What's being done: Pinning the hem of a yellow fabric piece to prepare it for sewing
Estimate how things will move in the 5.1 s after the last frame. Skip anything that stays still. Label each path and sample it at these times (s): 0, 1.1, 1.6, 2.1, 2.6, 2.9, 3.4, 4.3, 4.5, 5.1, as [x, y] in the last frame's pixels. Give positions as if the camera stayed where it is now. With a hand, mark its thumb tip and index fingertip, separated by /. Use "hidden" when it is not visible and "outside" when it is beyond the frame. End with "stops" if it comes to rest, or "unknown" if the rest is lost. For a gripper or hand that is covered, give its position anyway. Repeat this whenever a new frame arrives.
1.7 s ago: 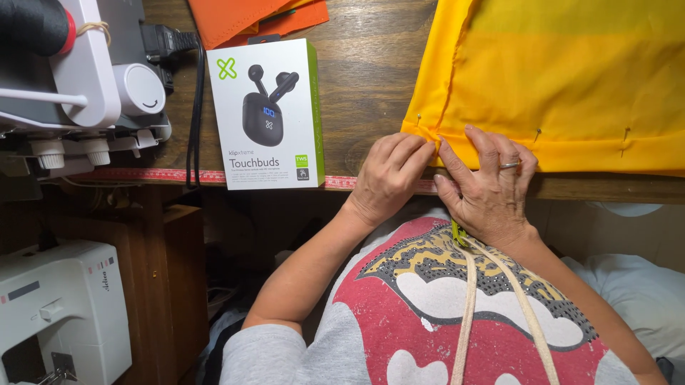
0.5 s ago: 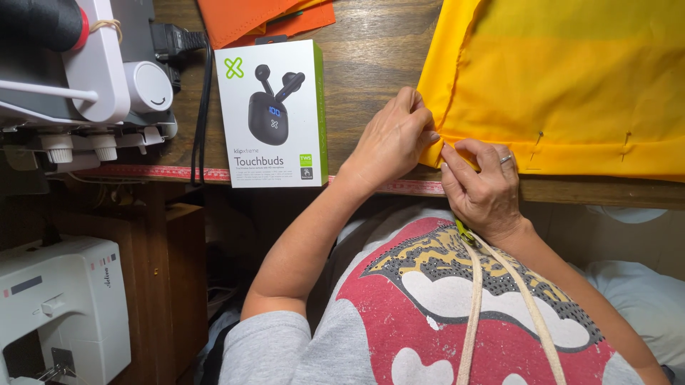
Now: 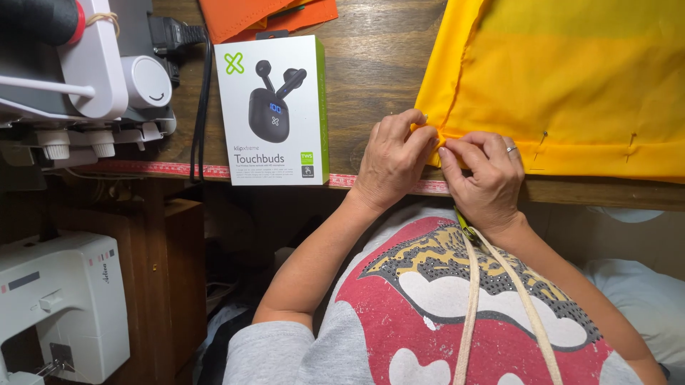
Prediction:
left hand: [436, 138]/[431, 134] [438, 157]/[429, 162] [441, 154]/[434, 141] [449, 166]/[439, 138] [442, 179]/[444, 152] [426, 157]/[433, 141] [431, 128]/[431, 131] [435, 131]/[431, 127] [432, 145]/[432, 135] [431, 163]/[440, 149]
right hand: [444, 149]/[449, 143] [448, 133]/[440, 129] [445, 133]/[443, 129] [449, 136]/[452, 137] [448, 135]/[452, 134] [446, 134]/[450, 131] [448, 135]/[450, 134] [450, 132]/[454, 130] stops

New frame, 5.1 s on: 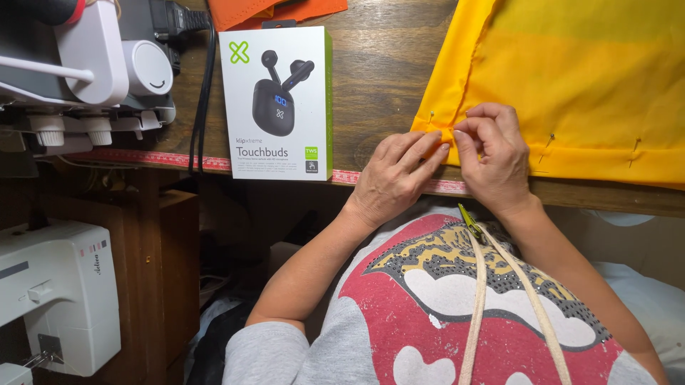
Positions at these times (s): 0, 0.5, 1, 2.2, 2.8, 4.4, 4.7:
yellow fabric piece: [572, 83] [574, 83] [569, 84] [584, 86] [618, 63] stops
left hand: [436, 163]/[446, 149] [438, 165]/[447, 149] [448, 194]/[448, 151] [457, 216]/[449, 150] [455, 222]/[460, 149] [478, 204]/[475, 143] [483, 211]/[473, 148]
right hand: [459, 130]/[462, 130] [457, 131]/[462, 127] [455, 136]/[460, 134] [467, 159]/[463, 139] [480, 193]/[497, 155] outside [508, 125]/[517, 124]

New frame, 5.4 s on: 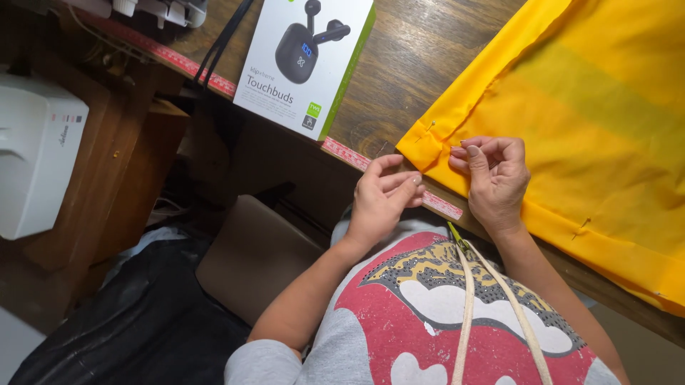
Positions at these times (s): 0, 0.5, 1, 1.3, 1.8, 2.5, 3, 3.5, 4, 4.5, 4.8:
yellow fabric piece: [578, 128] [605, 137] [610, 136] [610, 137] [610, 137] [615, 141] [613, 140] [609, 135] [605, 133] stops
sewing pin: [456, 144] [467, 145] [485, 148] [449, 149] [447, 147] hidden hidden hidden hidden hidden hidden
left hand: [418, 179]/[401, 158] [456, 156]/[442, 158] [441, 151]/[435, 156] [442, 150]/[437, 157] [446, 151]/[442, 158] [451, 147]/[440, 152] [446, 149]/[440, 155] [444, 152]/[444, 142] [438, 150]/[441, 142] [442, 142]/[443, 145] [448, 141]/[444, 139]
right hand: [475, 145]/[480, 152] [488, 144]/[492, 152] [495, 141]/[505, 143] [456, 156]/[454, 146] [448, 152]/[445, 155] [500, 152]/[501, 153] [498, 158]/[503, 162] [502, 174]/[505, 179] [531, 154]/[541, 155] [477, 180]/[472, 179] [500, 240]/[499, 236]

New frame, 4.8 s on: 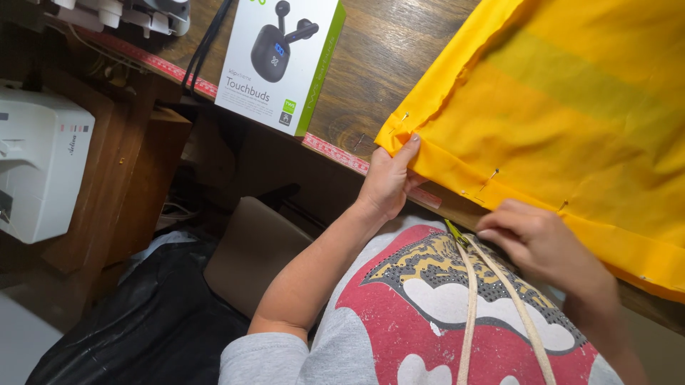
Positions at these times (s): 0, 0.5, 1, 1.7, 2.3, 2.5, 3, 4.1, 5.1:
sewing pin: hidden hidden hidden hidden hidden hidden hidden [436, 123] [422, 138]
left hand: [425, 130]/[424, 130] [434, 129]/[424, 131] [427, 128]/[421, 127] [401, 121]/[414, 131] [412, 126]/[418, 133] stops
right hand: [480, 226]/[480, 223] [484, 172]/[497, 170] [469, 137]/[481, 144] [414, 141]/[413, 133] [424, 132]/[417, 122] [461, 129]/[462, 122] [452, 134]/[459, 126] [440, 122]/[444, 119] [427, 134]/[437, 133]

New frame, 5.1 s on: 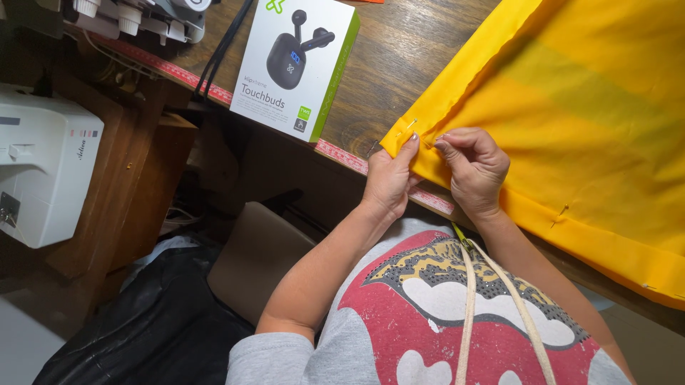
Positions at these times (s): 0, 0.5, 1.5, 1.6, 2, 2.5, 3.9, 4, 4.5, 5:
sewing pin: [431, 144] [433, 144] [416, 157] [416, 155] [417, 154] [430, 143] [430, 137] stops
right hand: [437, 140]/[447, 139] [444, 136]/[453, 139] [417, 157]/[420, 161] [417, 158]/[417, 163] [417, 157]/[417, 161] [440, 135]/[452, 131] [438, 129]/[446, 143] [439, 129]/[445, 143] [456, 172]/[459, 158] [450, 175]/[445, 148]

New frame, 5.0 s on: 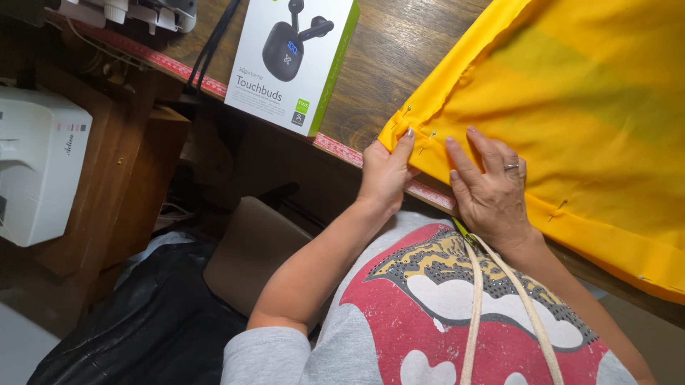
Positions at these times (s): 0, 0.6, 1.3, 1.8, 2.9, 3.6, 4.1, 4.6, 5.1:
yellow fabric piece: [565, 112] [582, 129] [582, 129] [582, 129] [567, 131] [569, 135] [591, 153] [580, 156] [545, 146]
left hand: [413, 128]/[414, 128] [468, 231]/[473, 164] [491, 239]/[525, 192] [513, 243]/[529, 183] [611, 235]/[597, 222] [617, 265]/[652, 254] [640, 278]/[672, 267] [546, 222]/[618, 221] [496, 190]/[527, 160]
right hand: [455, 172]/[450, 144] [467, 224]/[489, 183] [563, 249]/[590, 232] [661, 268]/[674, 259] [642, 264]/[648, 263] [658, 288]/[682, 282] outside/[683, 303] outside [627, 264]/[649, 257]

